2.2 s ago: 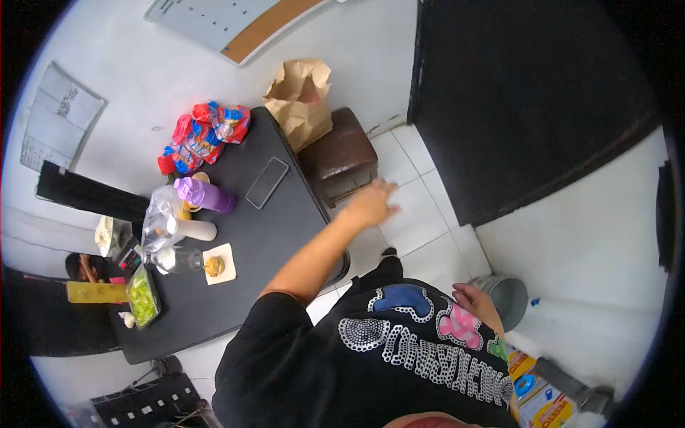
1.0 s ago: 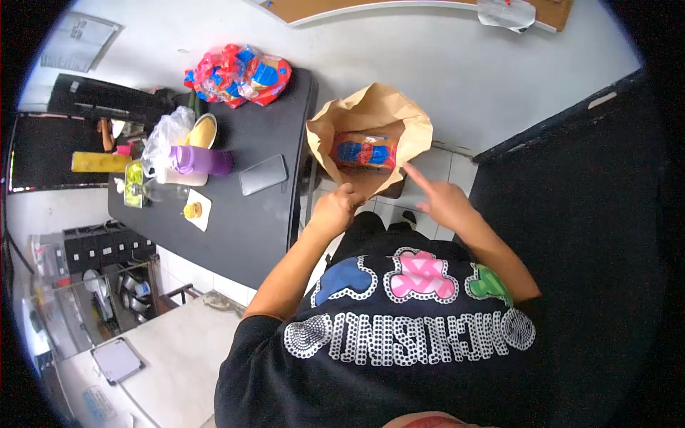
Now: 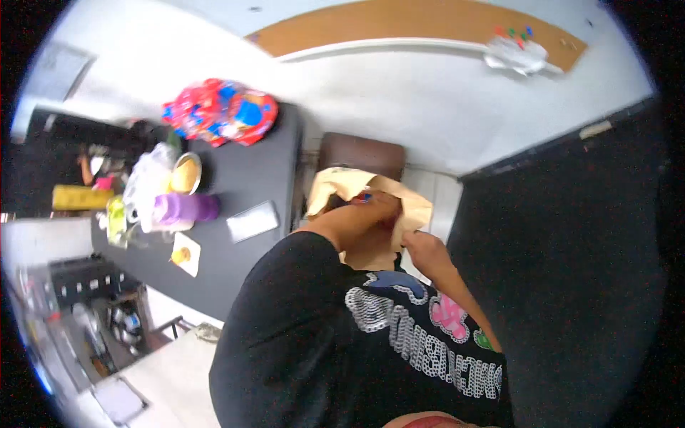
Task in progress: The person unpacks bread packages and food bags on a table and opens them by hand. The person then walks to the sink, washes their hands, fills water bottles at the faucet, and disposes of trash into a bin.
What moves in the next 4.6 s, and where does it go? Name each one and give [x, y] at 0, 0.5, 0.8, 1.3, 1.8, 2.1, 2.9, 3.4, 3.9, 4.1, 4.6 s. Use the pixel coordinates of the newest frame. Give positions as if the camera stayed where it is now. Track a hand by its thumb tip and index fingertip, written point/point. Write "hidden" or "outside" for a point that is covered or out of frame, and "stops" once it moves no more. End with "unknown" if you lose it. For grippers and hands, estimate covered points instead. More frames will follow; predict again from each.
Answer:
brown paper bag: [369, 209] [335, 219] [366, 238] [397, 237] [396, 220] [390, 215] [335, 192] [391, 206] [438, 343] [381, 364] [328, 400]
full loaf in red and blue wrapper: [364, 200] [358, 204] [380, 208] [359, 189] [215, 182] [235, 155] [251, 137] [276, 66] stops
left hand: [392, 213]/[392, 209] [390, 222]/[386, 221] [385, 198]/[378, 201] [122, 210]/[153, 208] [114, 169]/[133, 166] [179, 132]/[186, 131] [248, 143]/[210, 122] [350, 259]/[319, 183] [405, 308]/[388, 268] [401, 304]/[400, 289] [383, 343]/[374, 319]
right hand: [406, 244]/[408, 243] [393, 252]/[395, 251] [431, 230]/[436, 229] [467, 227]/[468, 225] [475, 237]/[479, 238] [470, 233]/[474, 234] [457, 212]/[458, 216] [572, 271]/[570, 262] [549, 306]/[537, 266] [501, 339]/[462, 301] [390, 374]/[295, 362]

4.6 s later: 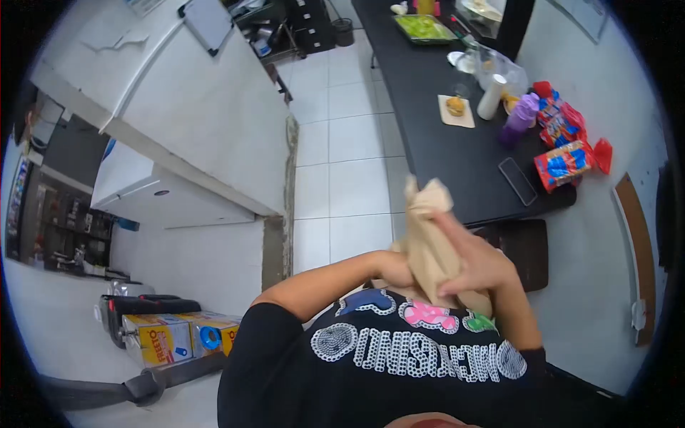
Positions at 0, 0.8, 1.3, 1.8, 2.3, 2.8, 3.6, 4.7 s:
brown paper bag: [430, 244] [321, 148] [327, 74] [318, 18] outside outside outside hidden
left hand: [434, 287]/[450, 275] [324, 163]/[283, 132] [306, 74]/[305, 73] [319, 14]/[322, 22] outside/[323, 2] outside outside/[230, 5] [286, 6]/[286, 10]
right hand: [439, 297]/[434, 210] [328, 145]/[317, 140] [336, 55]/[333, 57] [317, 20]/[316, 4] outside outside outside [273, 59]/[274, 60]

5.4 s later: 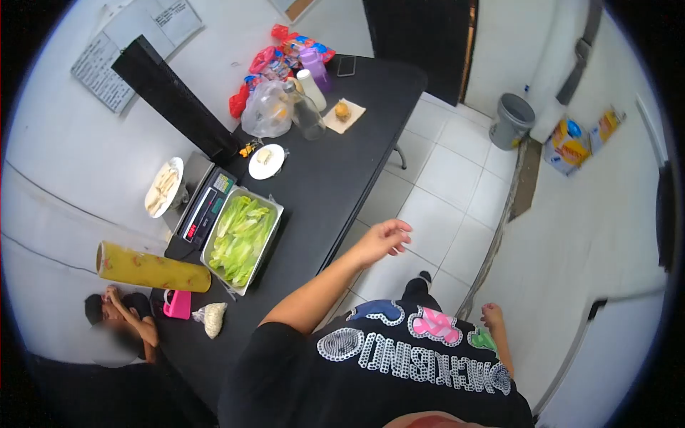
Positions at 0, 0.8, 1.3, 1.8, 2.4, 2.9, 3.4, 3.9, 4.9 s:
bread bag with pink opening, holding crusts: [278, 64] [278, 64] [274, 55] [266, 80] [255, 32] [341, 20] [372, 53] [366, 51] [366, 46]
left hand: [407, 234]/[410, 231] [389, 67]/[388, 67] [277, 25]/[275, 27] [267, 52]/[260, 51] outside outside [372, 28]/[371, 26] [351, 17]/[353, 14] [239, 80]/[240, 79]
right hand: [483, 307]/[482, 308] [509, 188]/[510, 190] [470, 97]/[472, 100] [452, 70]/[453, 71] [436, 60]/[436, 60] [379, 18]/[369, 7] [375, 33]/[373, 34] [363, 26]/[361, 25] [397, 22]/[395, 21]

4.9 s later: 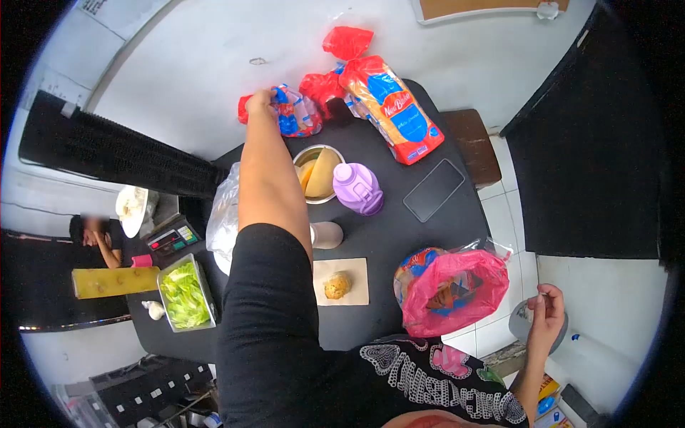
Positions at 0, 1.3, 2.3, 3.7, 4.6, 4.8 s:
bread bag with pink opening, holding crusts: [447, 289] [447, 289] [447, 289] [465, 356] [461, 367] [465, 368]
red and blue bread bag, partly filled: [291, 111] [586, 268] [582, 269] [575, 300] [468, 258] [475, 271]
left hand: [271, 89]/[274, 88] outside [453, 335]/[466, 278] [461, 353]/[469, 312] [466, 326]/[456, 315] [453, 318]/[445, 315]
right hand: [539, 297]/[541, 289] [624, 265]/[611, 237] [633, 294]/[627, 270] [563, 341]/[583, 316] [452, 356]/[451, 336] [514, 339]/[505, 332]

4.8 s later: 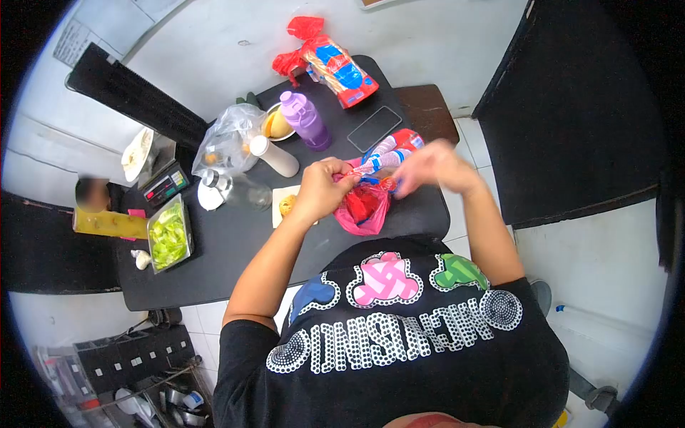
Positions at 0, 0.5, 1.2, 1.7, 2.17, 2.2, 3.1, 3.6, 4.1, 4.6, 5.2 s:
bread bag with pink opening, holding crusts: [362, 209] [355, 206] [320, 222] [320, 222] [320, 222] [320, 222] [345, 221] [352, 204] [334, 207] [336, 194] [339, 194]
red and blue bread bag, partly filled: [387, 158] [394, 157] [329, 173] [319, 157] [315, 145] [313, 148] [306, 179] [289, 169] [279, 168] [311, 119] [329, 137]
left hand: [356, 178]/[350, 177] [348, 172]/[342, 171] [311, 208]/[287, 146] [278, 147]/[276, 142] [261, 130]/[256, 124] [259, 129]/[254, 123] [307, 202]/[308, 197] [333, 191]/[317, 160] [296, 192]/[300, 179] [308, 164]/[306, 155] [293, 152]/[299, 150]
right hand: [406, 178]/[402, 180] [433, 138]/[408, 139] [368, 122]/[349, 114] [383, 124]/[367, 114] [373, 94]/[368, 87] [369, 95]/[367, 87] [307, 124]/[295, 115] [292, 142]/[277, 127] [363, 182]/[358, 180] [383, 123]/[390, 137] [354, 104]/[337, 104]

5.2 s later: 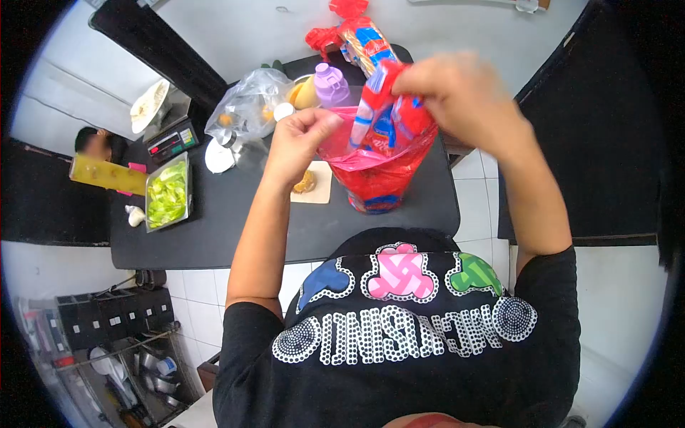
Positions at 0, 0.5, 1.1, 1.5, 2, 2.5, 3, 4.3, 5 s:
bread bag with pink opening, holding crusts: [377, 174] [374, 173] [374, 181] [377, 177] [363, 179] [354, 175] [326, 190] [365, 208] [375, 200]
red and blue bread bag, partly filled: [387, 112] [410, 56] [451, 46] [464, 42] [430, 127] [425, 166] [408, 179] stops
left hand: [333, 122]/[339, 122] [326, 135]/[338, 121] [331, 144]/[343, 120] [327, 149]/[338, 124] [314, 182]/[323, 170] [316, 191]/[323, 177] [248, 182]/[247, 168] [376, 191]/[366, 173] [379, 193]/[379, 184]
right hand: [418, 85]/[400, 81] outside unknown

